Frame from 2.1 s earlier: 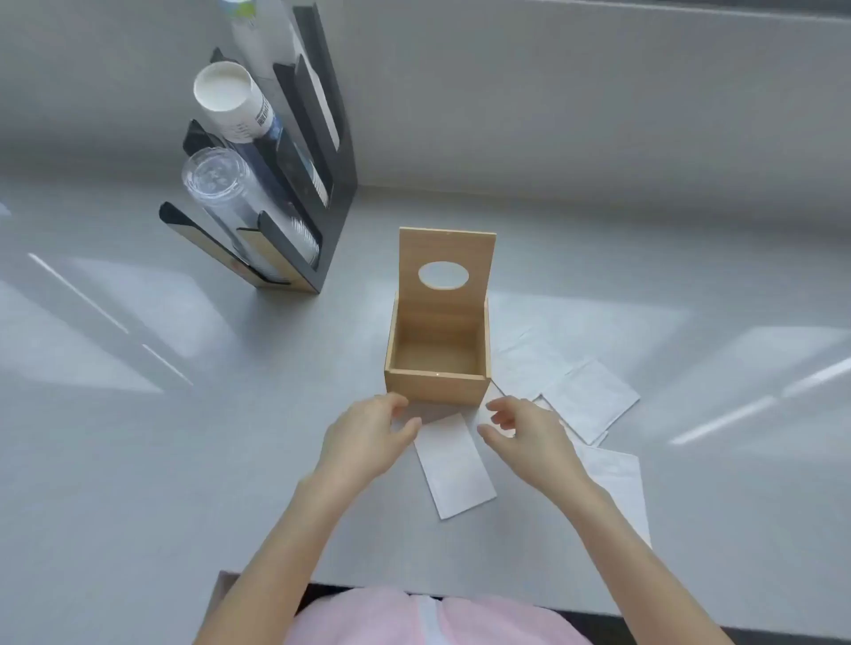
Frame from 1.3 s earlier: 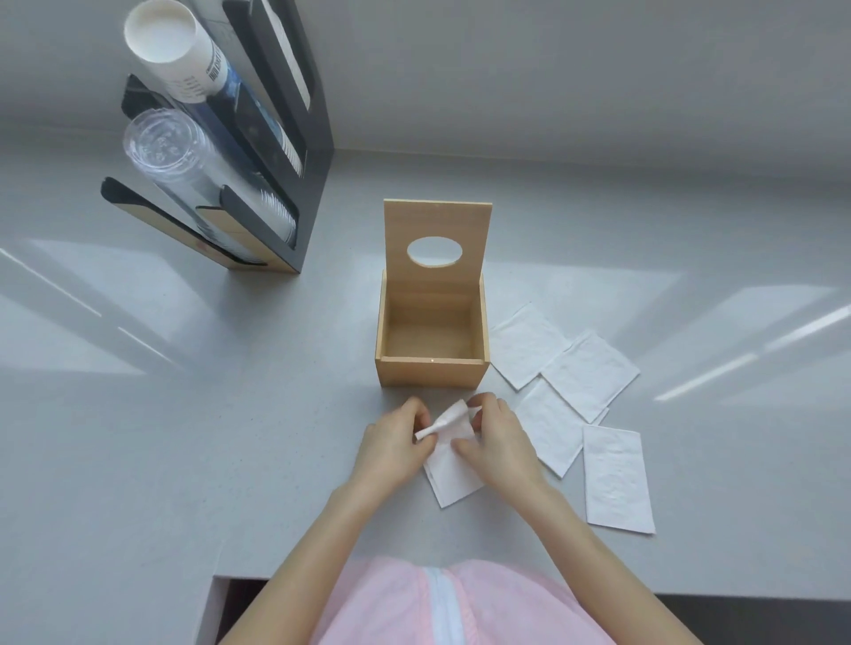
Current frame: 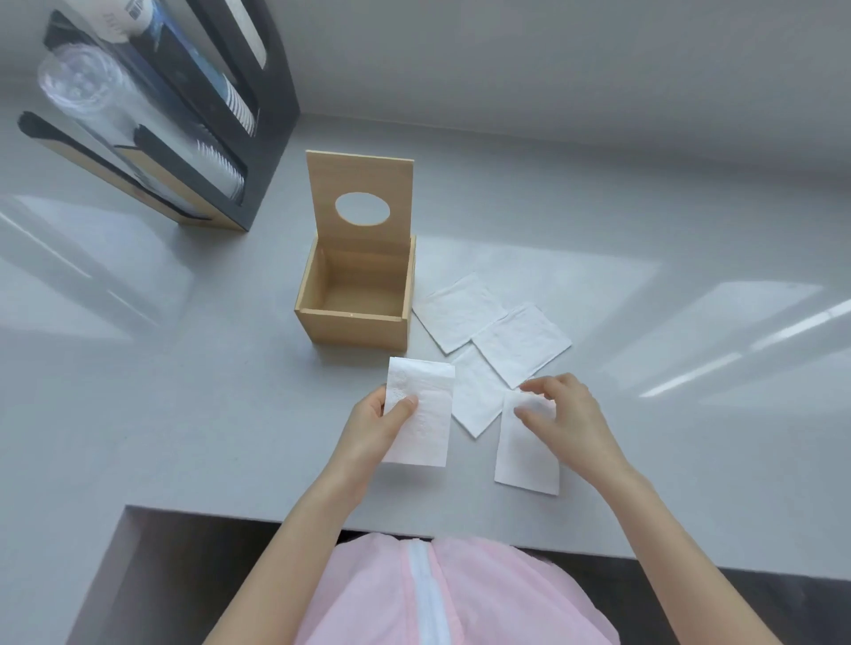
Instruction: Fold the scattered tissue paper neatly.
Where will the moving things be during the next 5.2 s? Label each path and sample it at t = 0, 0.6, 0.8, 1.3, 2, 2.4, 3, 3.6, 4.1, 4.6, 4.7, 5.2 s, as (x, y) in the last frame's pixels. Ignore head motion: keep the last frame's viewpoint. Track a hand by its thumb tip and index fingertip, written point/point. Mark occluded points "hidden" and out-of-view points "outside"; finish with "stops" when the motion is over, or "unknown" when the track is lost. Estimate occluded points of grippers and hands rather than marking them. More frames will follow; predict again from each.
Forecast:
white folded tissue: (420, 412) (470, 414) (469, 414) (475, 405) (471, 436) (465, 394) hidden hidden hidden hidden hidden hidden
white folded tissue: (528, 446) (533, 448) (534, 443) (574, 431) (517, 429) (508, 428) (494, 422) (492, 423) hidden hidden hidden hidden
white folded tissue: (523, 344) (523, 344) (523, 344) (523, 344) (523, 344) (523, 344) (511, 340) (554, 349) (496, 427) (487, 423) (478, 422) (464, 423)
white folded tissue: (477, 390) (477, 390) (477, 390) (477, 390) (477, 390) (477, 390) (477, 390) (477, 390) (477, 390) (477, 390) (477, 390) (486, 370)
left hand: (415, 395)/(427, 396) (457, 394)/(473, 393) (456, 395)/(473, 394) (457, 388)/(470, 400) (484, 397)/(505, 402) (484, 406)/(497, 404) (468, 402)/(487, 400) (458, 401)/(485, 401) (475, 399)/(508, 403) (474, 410)/(490, 404) (466, 410)/(482, 404) (451, 413)/(469, 409)
right hand: (518, 408)/(521, 381) (524, 417)/(542, 402) (536, 408)/(537, 399) (549, 395)/(542, 400) (492, 373)/(487, 376) (505, 359)/(497, 360) (553, 343)/(557, 337) (574, 330)/(563, 335) (514, 392)/(505, 394) (514, 372)/(507, 382) (514, 358)/(508, 360) (510, 370)/(510, 364)

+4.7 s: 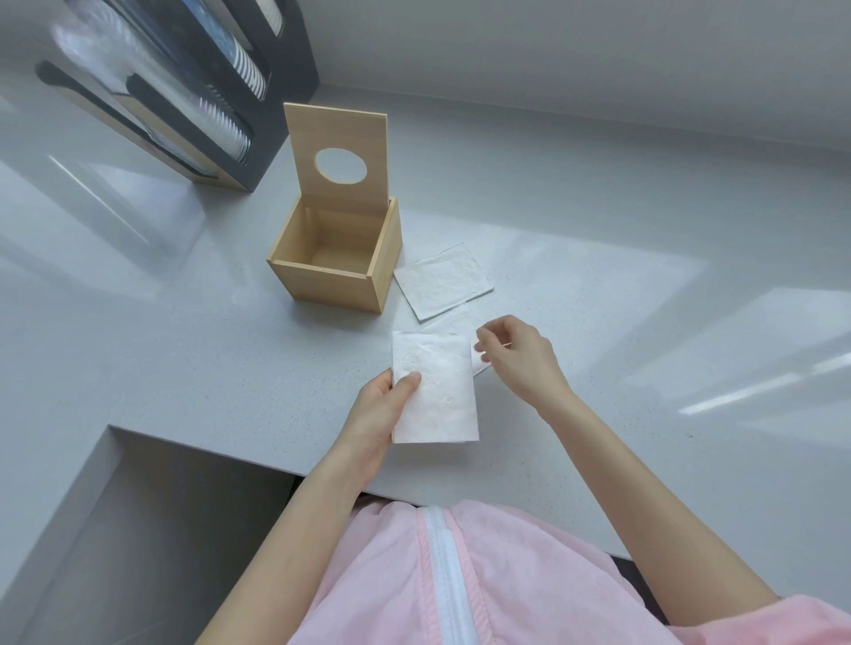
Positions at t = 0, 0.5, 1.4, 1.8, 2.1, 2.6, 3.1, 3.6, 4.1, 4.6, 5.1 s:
white folded tissue: (459, 328) (457, 339) (452, 393) (455, 392) (451, 389) (428, 373) (412, 330) (416, 328) (431, 359) hidden hidden
white folded tissue: (443, 281) (443, 281) (443, 281) (443, 281) (443, 281) (443, 281) (443, 281) (450, 293) (511, 277) (454, 370) (449, 375)
left hand: (421, 372)/(438, 368) (406, 374)/(423, 371) (435, 370)/(451, 370) (432, 368)/(460, 373) (416, 358)/(452, 365) (413, 362)/(432, 360) (403, 339)/(422, 337) (408, 337)/(427, 334) (416, 350)/(439, 346) (428, 339)/(462, 346) (438, 364)/(448, 356)
right hand: (480, 327)/(477, 330) (483, 343)/(487, 338) (458, 363)/(460, 358) (465, 361)/(457, 352) (463, 360)/(454, 349) (458, 312)/(451, 313) (435, 278)/(423, 242) (453, 282)/(457, 284) (508, 263)/(503, 262) (457, 345)/(455, 347) (456, 347)/(458, 357)

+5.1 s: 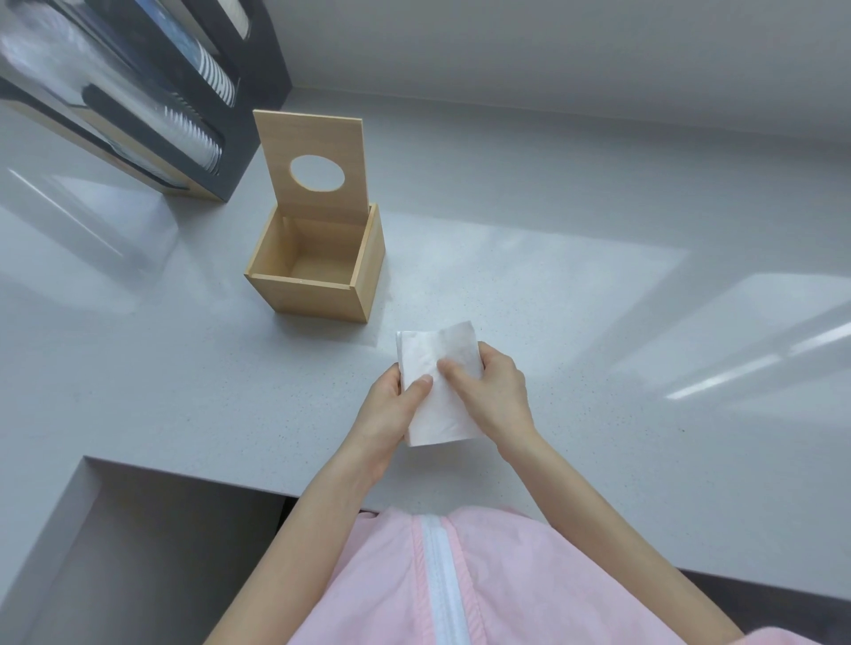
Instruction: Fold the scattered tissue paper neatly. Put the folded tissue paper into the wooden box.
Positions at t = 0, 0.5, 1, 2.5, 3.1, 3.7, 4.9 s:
white folded tissue: (440, 384) (426, 368) (398, 367) (295, 237) (306, 254) (314, 259) (319, 266)
left hand: (428, 373)/(437, 364) (418, 356)/(432, 345) (368, 346)/(376, 342) (263, 216)/(266, 227) (281, 234)/(286, 244) (280, 245)/(293, 245) (263, 368)/(255, 303)
right hand: (445, 355)/(447, 365) (448, 378)/(445, 377) (427, 374)/(426, 370) (348, 213)/(362, 213) (360, 245)/(347, 233) (369, 253)/(360, 256) (337, 394)/(364, 322)

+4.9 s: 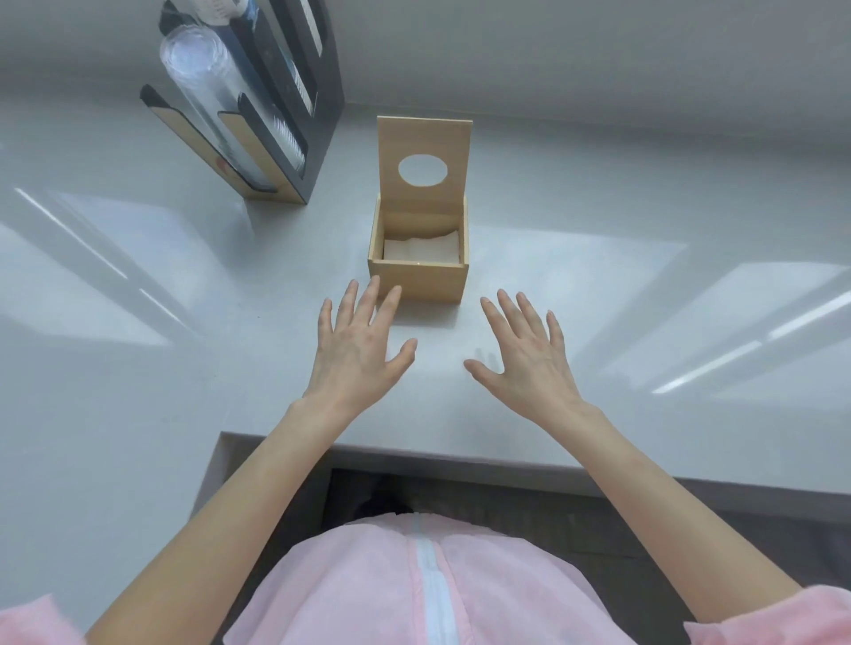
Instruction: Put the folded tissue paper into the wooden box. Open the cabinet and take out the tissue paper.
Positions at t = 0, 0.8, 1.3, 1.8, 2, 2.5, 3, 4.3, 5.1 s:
white cabinet door: (386, 465) (386, 465) (386, 465) (386, 465) (386, 465) (386, 461) (401, 482) (270, 592) (234, 571)
left hand: (409, 331)/(393, 276) (416, 551)/(377, 479) (393, 606)/(358, 525) (404, 564)/(379, 505) (414, 525)/(393, 483) (437, 488)/(427, 449) (433, 501)/(437, 461) outside outside/(301, 605)
right hand: (469, 352)/(485, 290) (498, 541)/(499, 457) (468, 611)/(470, 523) (474, 539)/(476, 478) (479, 523)/(474, 473) (487, 476)/(486, 438) (495, 508)/(473, 471) outside outside/(333, 640)

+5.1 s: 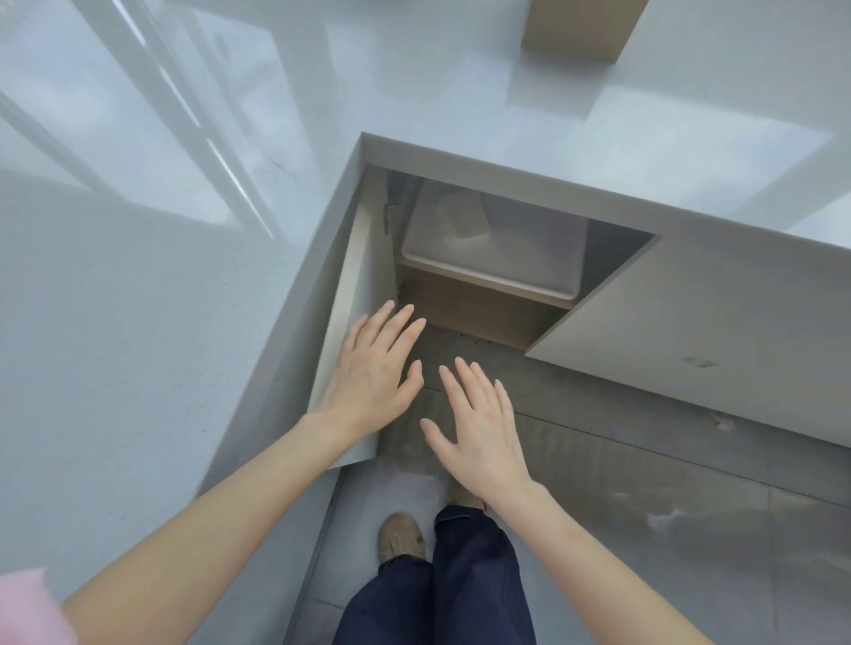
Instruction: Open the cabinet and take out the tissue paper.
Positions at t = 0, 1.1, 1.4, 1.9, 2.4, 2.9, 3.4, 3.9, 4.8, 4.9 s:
thick stack of white tissues: (464, 215) (464, 215) (464, 215) (464, 215) (455, 221) (456, 241) (450, 258) (452, 241) outside outside
left hand: (421, 360)/(417, 322) (467, 268)/(447, 230) (458, 262)/(440, 232) (449, 227)/(440, 233) (457, 223)/(452, 230) (451, 245)/(457, 248) (450, 270)/(448, 274) (438, 254)/(436, 268) (571, 8)/(542, 6) outside
right hand: (427, 409)/(445, 356) (487, 292)/(500, 252) (483, 277)/(498, 245) (477, 230)/(490, 225) (460, 232)/(474, 226) (467, 251)/(470, 250) (464, 285)/(469, 283) (467, 282)/(471, 281) (577, 59)/(561, 77) (600, 34)/(586, 48)

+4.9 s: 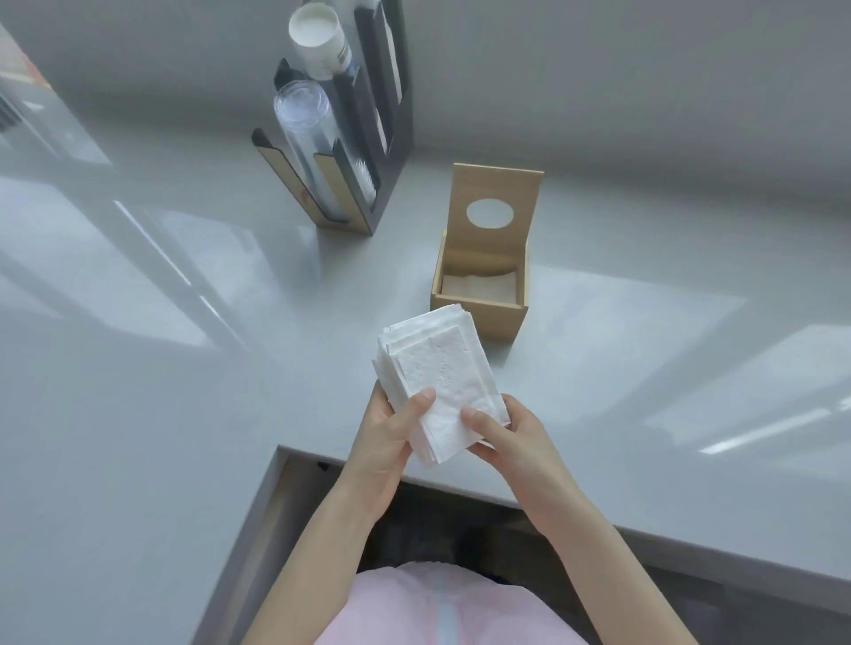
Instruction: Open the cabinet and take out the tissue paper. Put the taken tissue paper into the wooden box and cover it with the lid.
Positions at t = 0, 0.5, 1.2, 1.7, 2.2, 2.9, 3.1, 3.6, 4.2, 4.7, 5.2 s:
thick stack of white tissues: (440, 382) (526, 290) (501, 224) (486, 229) (482, 245) (487, 253) (486, 252) (489, 179) (489, 179) (489, 179) hidden
wooden lid with oval hole: (491, 209) (491, 209) (491, 209) (491, 209) (491, 209) (491, 209) (491, 209) (491, 209) (492, 205) (491, 216) (486, 245)
left hand: (438, 389)/(430, 350) (463, 290)/(467, 299) (461, 246)/(454, 251) (457, 256)/(439, 261) (451, 274)/(445, 267) (455, 281)/(456, 287) (462, 284)/(464, 288) (473, 180)/(481, 170) (471, 168)/(477, 164) (469, 205)/(476, 203) (452, 272)/(460, 269)
right hand: (463, 409)/(459, 402) (527, 327)/(518, 310) (527, 247)/(536, 232) (528, 249)/(524, 242) (516, 272)/(509, 269) (515, 286)/(505, 297) (503, 283)/(490, 291) (537, 176)/(525, 160) (530, 185)/(515, 172) (522, 220)/(509, 212) (513, 283)/(497, 269)

